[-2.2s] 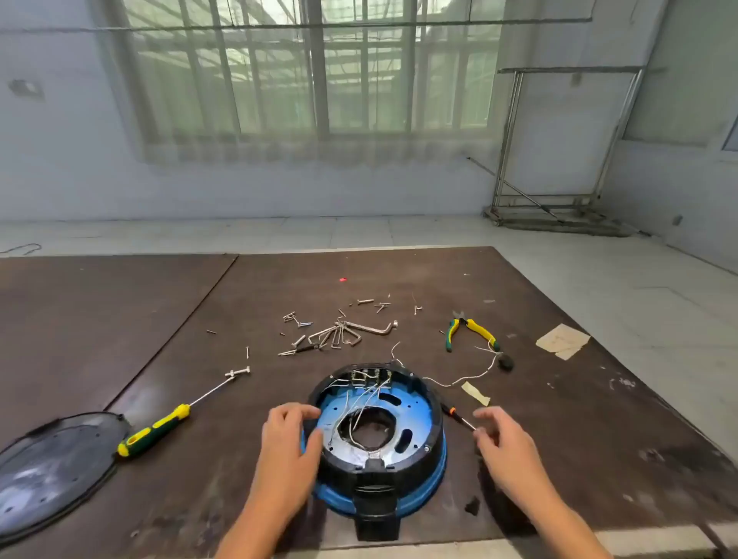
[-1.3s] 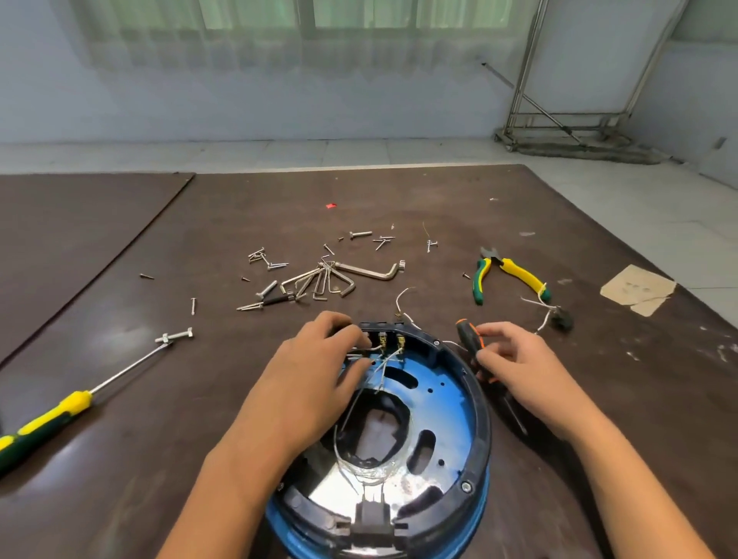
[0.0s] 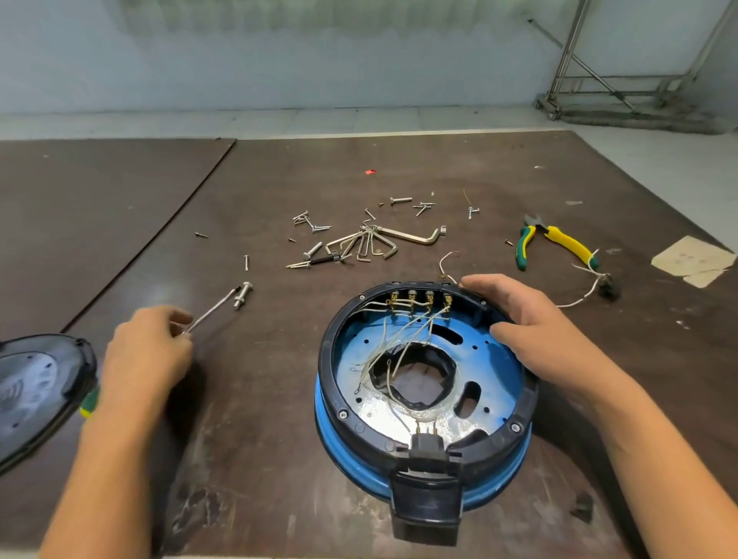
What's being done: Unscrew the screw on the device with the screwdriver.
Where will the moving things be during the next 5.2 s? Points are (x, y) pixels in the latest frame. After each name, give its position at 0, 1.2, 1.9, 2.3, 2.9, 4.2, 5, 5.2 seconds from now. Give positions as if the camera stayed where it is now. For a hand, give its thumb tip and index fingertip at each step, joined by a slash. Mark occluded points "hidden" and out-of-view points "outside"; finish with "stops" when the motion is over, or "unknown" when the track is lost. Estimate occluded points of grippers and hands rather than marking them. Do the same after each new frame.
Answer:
yellow and green screwdriver: (167, 346) (465, 301) (546, 273) (570, 263) (584, 300) (578, 297) (552, 257) (549, 255)
round blue and black device: (423, 390) (423, 390) (423, 390) (429, 393) (439, 440) (441, 426) stops
left hand: (182, 340)/(189, 322) (385, 266)/(401, 261) (459, 316)/(459, 286) (453, 313)/(442, 299) (452, 351)/(454, 344) (446, 337)/(457, 329) (444, 338)/(455, 337) (444, 335)/(454, 337)
right hand: (503, 334)/(460, 285) (496, 313)/(471, 275) (536, 270)/(524, 255) (519, 267)/(559, 231) (517, 304)/(543, 262) (516, 289)/(535, 283) (508, 254)/(510, 267) (507, 251)/(512, 263)

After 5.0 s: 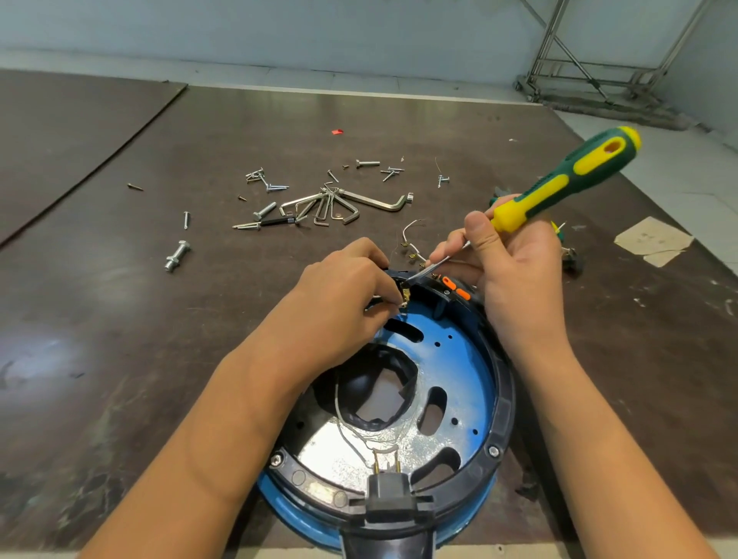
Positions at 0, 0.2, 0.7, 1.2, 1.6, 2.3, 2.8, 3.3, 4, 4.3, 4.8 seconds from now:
yellow and green screwdriver: (519, 211) (516, 208) (517, 211) (512, 205) (507, 204) (505, 204) (509, 203) (507, 205) (500, 210) (500, 212) (507, 207)
right hand: (472, 214)/(474, 228) (472, 210)/(476, 223) (464, 221)/(482, 220) (468, 207)/(480, 219) (473, 202)/(480, 215) (469, 202)/(480, 213) (474, 200)/(483, 209) (470, 201)/(480, 211) (468, 203)/(472, 218) (468, 203)/(472, 219) (471, 202)/(478, 215)

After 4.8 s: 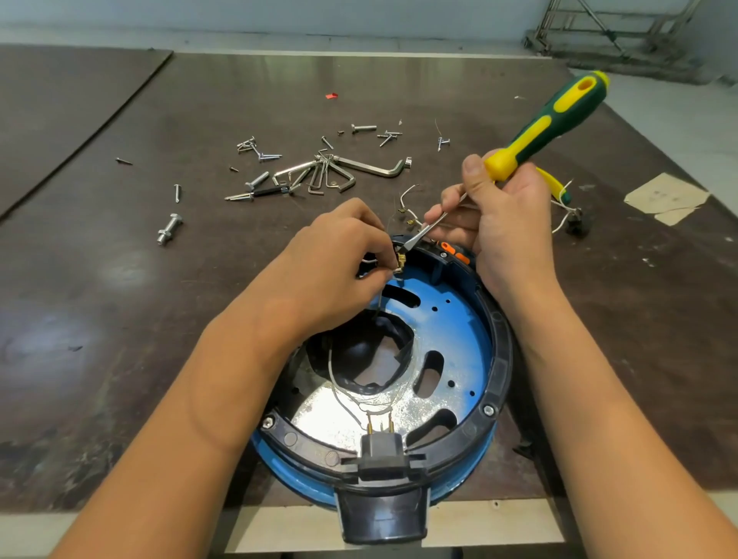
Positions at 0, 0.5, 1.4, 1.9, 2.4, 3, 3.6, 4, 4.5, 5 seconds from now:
yellow and green screwdriver: (506, 160) (503, 165) (505, 134) (484, 148) (452, 143) (480, 155) (456, 158) (478, 150) stops
short wire with brass terminal: hidden (399, 262) (293, 151) (260, 224) (230, 288) (230, 288) (230, 288) (230, 288) hidden hidden
left hand: (394, 268)/(402, 269) (393, 268)/(401, 269) (284, 164)/(294, 164) (386, 260)/(377, 258) (381, 260)/(374, 264) stops
right hand: (468, 157)/(475, 171) (467, 159)/(474, 174) (456, 135)/(467, 143) (437, 160)/(445, 158) (404, 165)/(424, 160) (436, 156)/(452, 171) (408, 171)/(424, 178) (430, 153)/(443, 165) (431, 152)/(444, 154) (424, 153)/(441, 159)

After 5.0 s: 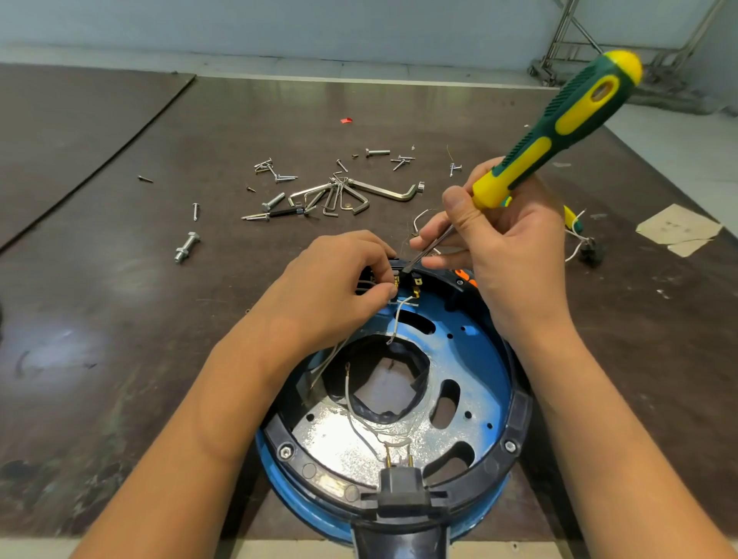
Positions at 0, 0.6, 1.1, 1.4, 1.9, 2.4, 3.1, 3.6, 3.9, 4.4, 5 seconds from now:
yellow and green screwdriver: (499, 182) (453, 201) (503, 186) (493, 191) (488, 175) (489, 175) (488, 176) (486, 175) (489, 178) (494, 177) (493, 186)
right hand: (446, 187)/(463, 194) (420, 215)/(440, 213) (454, 195)/(467, 197) (440, 205)/(457, 198) (426, 228)/(453, 200) (430, 219)/(459, 200) (423, 227)/(452, 203) (424, 225)/(454, 198) (429, 222)/(459, 200) (431, 224)/(461, 196) (429, 225)/(461, 208)

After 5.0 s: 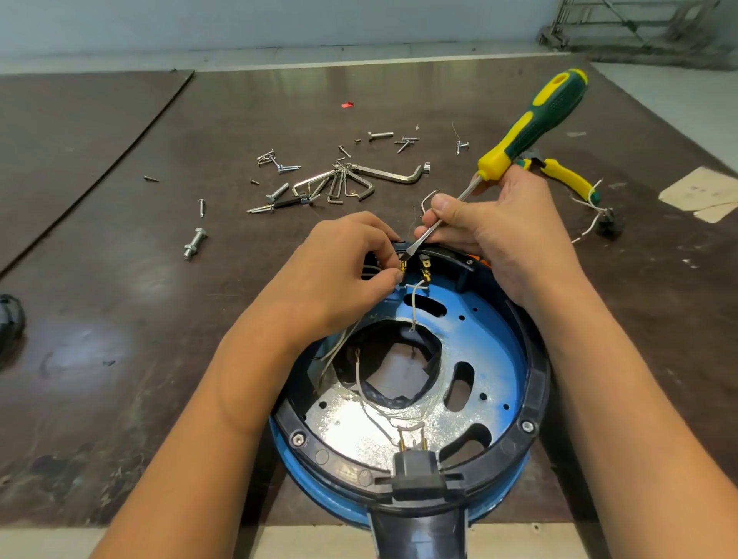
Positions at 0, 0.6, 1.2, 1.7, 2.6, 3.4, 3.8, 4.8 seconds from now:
yellow and green screwdriver: (499, 159) (496, 151) (465, 188) (486, 154) (486, 156) (481, 163) (487, 163) (488, 154)
short wire with brass terminal: hidden (402, 268) (400, 263) (376, 206) hidden hidden hidden hidden
left hand: (402, 271)/(400, 279) (402, 273)/(400, 280) (398, 270)/(399, 274) (376, 218)/(376, 222) (387, 282)/(376, 275) (389, 275)/(378, 278) (388, 274)/(377, 277) (395, 282)/(386, 281)
right hand: (434, 205)/(467, 184) (432, 205)/(463, 177) (445, 198)/(478, 177) (447, 196)/(470, 164) (427, 187)/(440, 185) (425, 192)/(434, 190) (429, 193)/(439, 201) (434, 186)/(447, 185)

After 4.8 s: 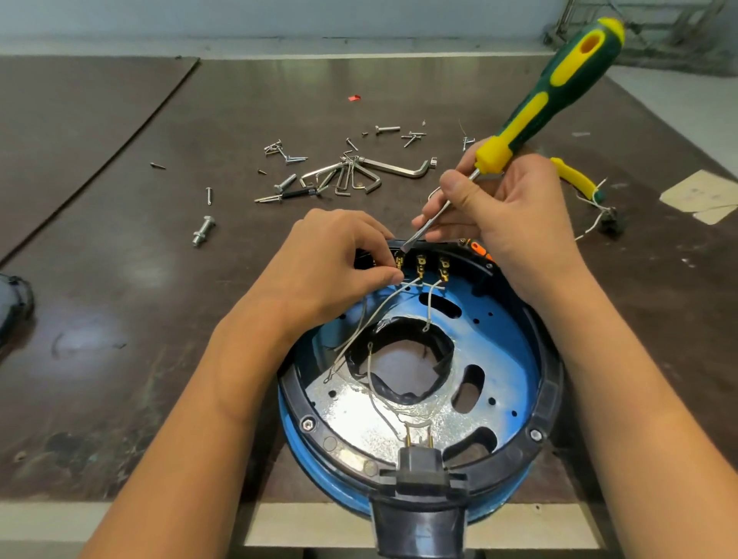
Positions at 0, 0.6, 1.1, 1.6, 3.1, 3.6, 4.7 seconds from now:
yellow and green screwdriver: (502, 149) (493, 142) (499, 152) (495, 161) (500, 145) (498, 159) (493, 169)
left hand: (406, 272)/(397, 271) (406, 274)/(399, 272) (413, 283)/(406, 280) (411, 283)/(405, 280) (413, 282)/(404, 283) stops
right hand: (447, 180)/(460, 179) (437, 182)/(457, 176) (440, 189)/(471, 179) (443, 190)/(466, 187) (444, 183)/(465, 178) (450, 186)/(471, 184) (442, 194)/(467, 189)

